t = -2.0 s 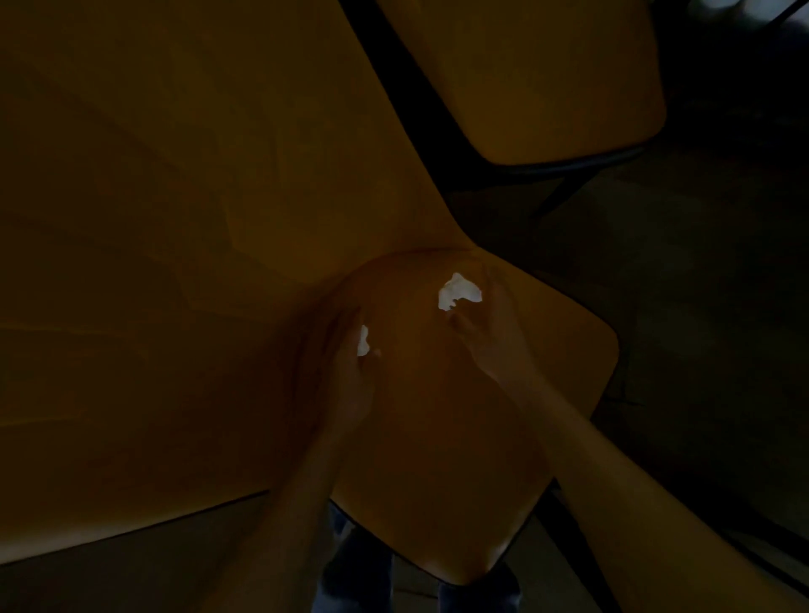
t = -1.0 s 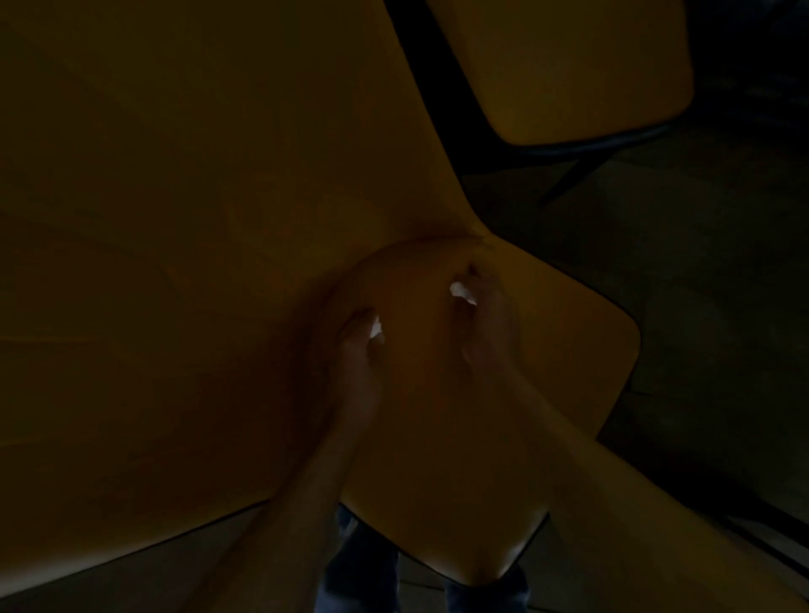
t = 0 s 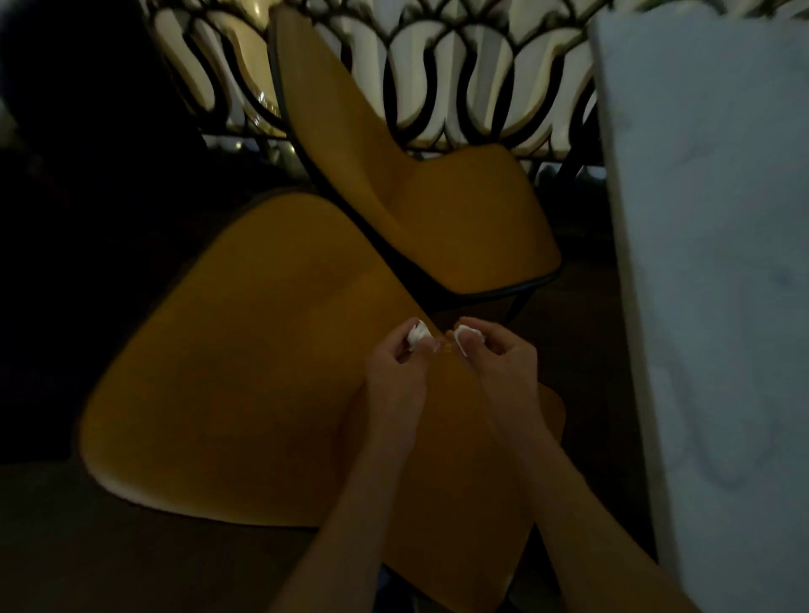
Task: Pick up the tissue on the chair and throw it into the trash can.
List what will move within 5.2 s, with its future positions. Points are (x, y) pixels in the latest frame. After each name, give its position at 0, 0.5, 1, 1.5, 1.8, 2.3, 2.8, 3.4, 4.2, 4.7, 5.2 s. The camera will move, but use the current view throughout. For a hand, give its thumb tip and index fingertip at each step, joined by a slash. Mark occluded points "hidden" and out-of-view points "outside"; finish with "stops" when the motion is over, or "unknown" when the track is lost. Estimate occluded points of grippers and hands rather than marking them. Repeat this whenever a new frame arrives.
crumpled white tissue: (418, 334) (416, 180) outside (678, 13) outside hidden hidden hidden outside outside outside
crumpled white tissue: (468, 337) (562, 205) (685, 20) outside outside hidden hidden hidden outside outside outside
left hand: (433, 336)/(433, 317) (439, 149)/(418, 119) outside outside unknown
right hand: (463, 331)/(462, 320) (604, 155)/(597, 131) outside unknown

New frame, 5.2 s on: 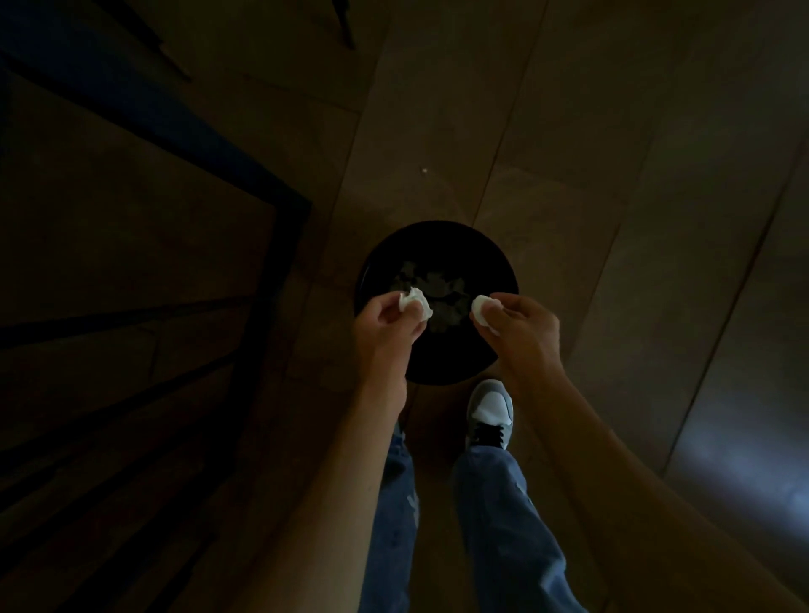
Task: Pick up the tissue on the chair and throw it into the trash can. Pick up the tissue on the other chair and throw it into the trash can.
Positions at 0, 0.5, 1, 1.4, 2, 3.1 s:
left hand: (419, 307)/(409, 296) (404, 301)/(393, 290) (418, 121)/(346, 91) unknown
right hand: (483, 307)/(485, 301) (486, 304)/(494, 295) (602, 127)/(622, 85) unknown

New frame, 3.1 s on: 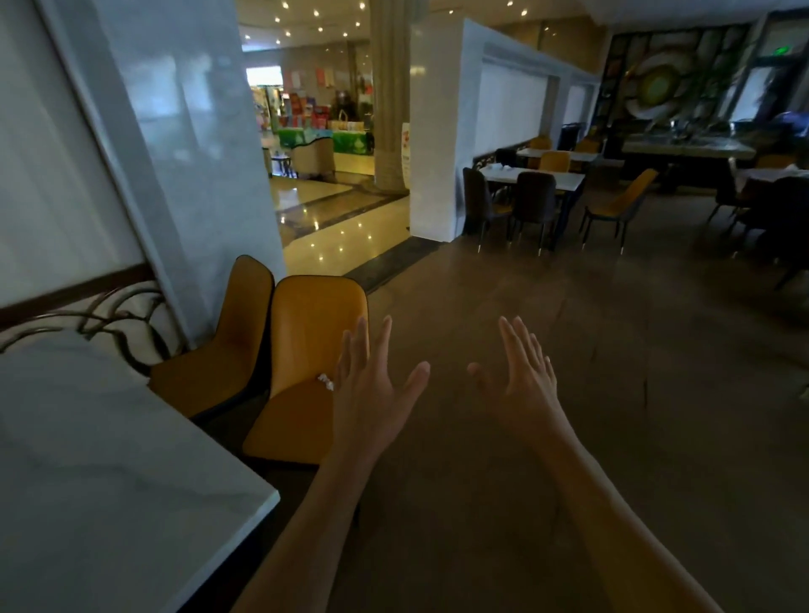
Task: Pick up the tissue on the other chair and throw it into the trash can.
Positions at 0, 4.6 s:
right hand: (469, 361)/(504, 313) (322, 375)/(323, 382)

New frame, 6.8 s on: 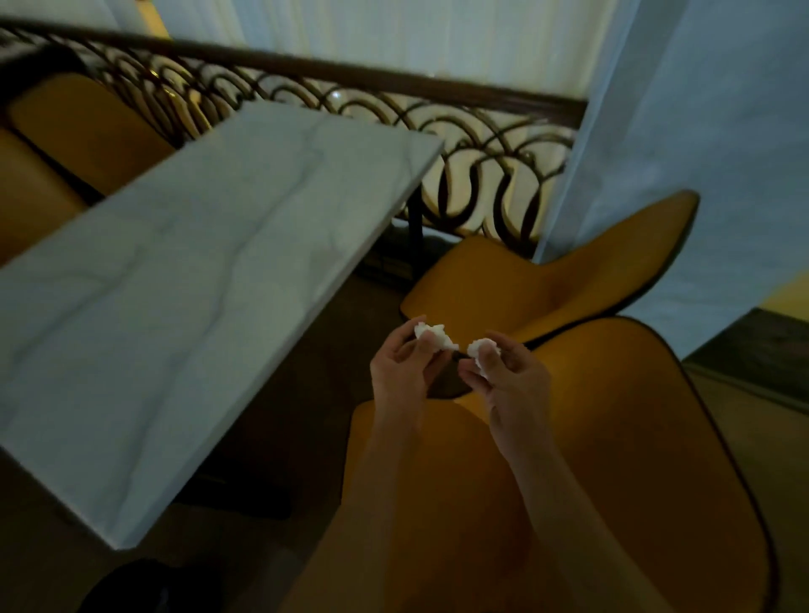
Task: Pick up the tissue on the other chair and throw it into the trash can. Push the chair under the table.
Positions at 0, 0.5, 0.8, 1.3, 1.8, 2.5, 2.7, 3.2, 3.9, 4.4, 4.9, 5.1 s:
crumpled white tissue: (436, 336) (351, 248) (200, 263) outside outside outside outside outside outside hidden hidden hidden
crumpled white tissue: (482, 351) (455, 252) (326, 232) outside outside outside outside outside outside hidden hidden hidden
left hand: (432, 334)/(428, 321) (347, 246)/(341, 235) (199, 255)/(202, 250) outside outside outside outside outside outside outside outside outside
right hand: (482, 343)/(484, 336) (464, 232)/(451, 240) (330, 211)/(328, 214) outside outside outside outside outside outside/(150, 605) (83, 601)/(103, 590) outside outside

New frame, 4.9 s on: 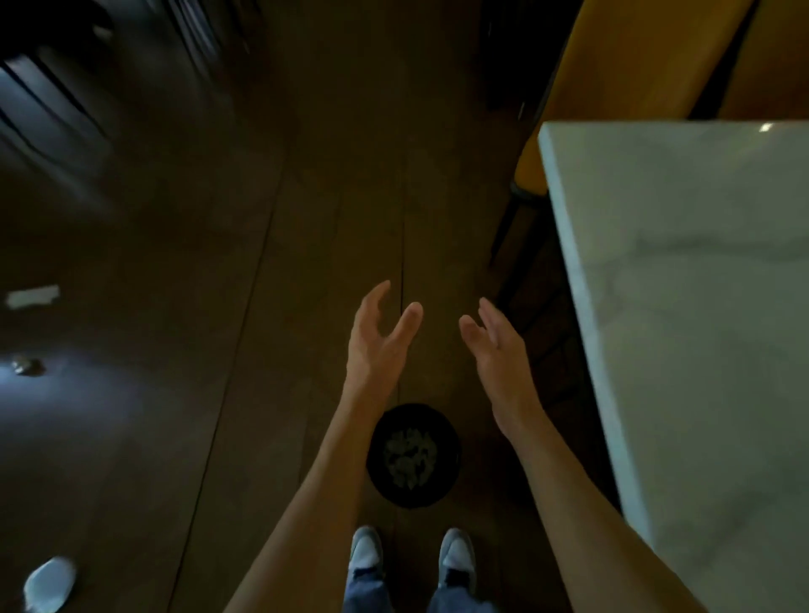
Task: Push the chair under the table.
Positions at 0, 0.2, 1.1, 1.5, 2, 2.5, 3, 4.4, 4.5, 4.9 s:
left hand: (418, 299)/(387, 274) (449, 166)/(387, 110) unknown
right hand: (460, 312)/(483, 291) (507, 179)/(542, 144) outside outside outside outside outside outside outside outside

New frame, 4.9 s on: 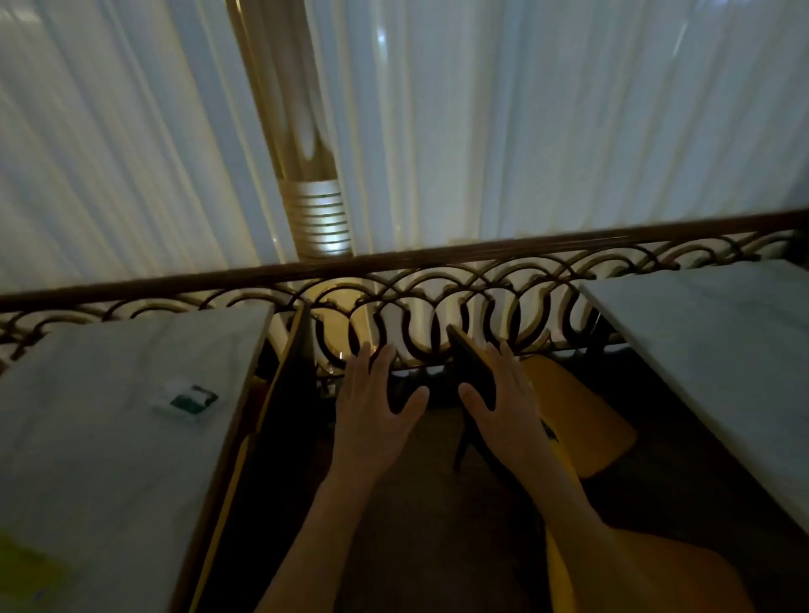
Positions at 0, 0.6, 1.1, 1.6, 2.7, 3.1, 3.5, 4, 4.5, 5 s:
mustard-yellow padded chair: (613, 556) (613, 556) (613, 556) (613, 556) (604, 605) (602, 604) outside outside (738, 612) (778, 606)
left hand: (423, 386)/(388, 338) (656, 369)/(639, 326) (692, 433)/(718, 407) (580, 507)/(594, 459) (558, 479)/(546, 468) (555, 486)/(544, 470) (570, 509)/(555, 489) (637, 515)/(609, 493) (708, 516)/(668, 489) (780, 504)/(719, 474)
right hand: (462, 383)/(489, 341) (687, 398)/(753, 397) (727, 502)/outside (588, 601)/outside outside outside outside outside outside outside

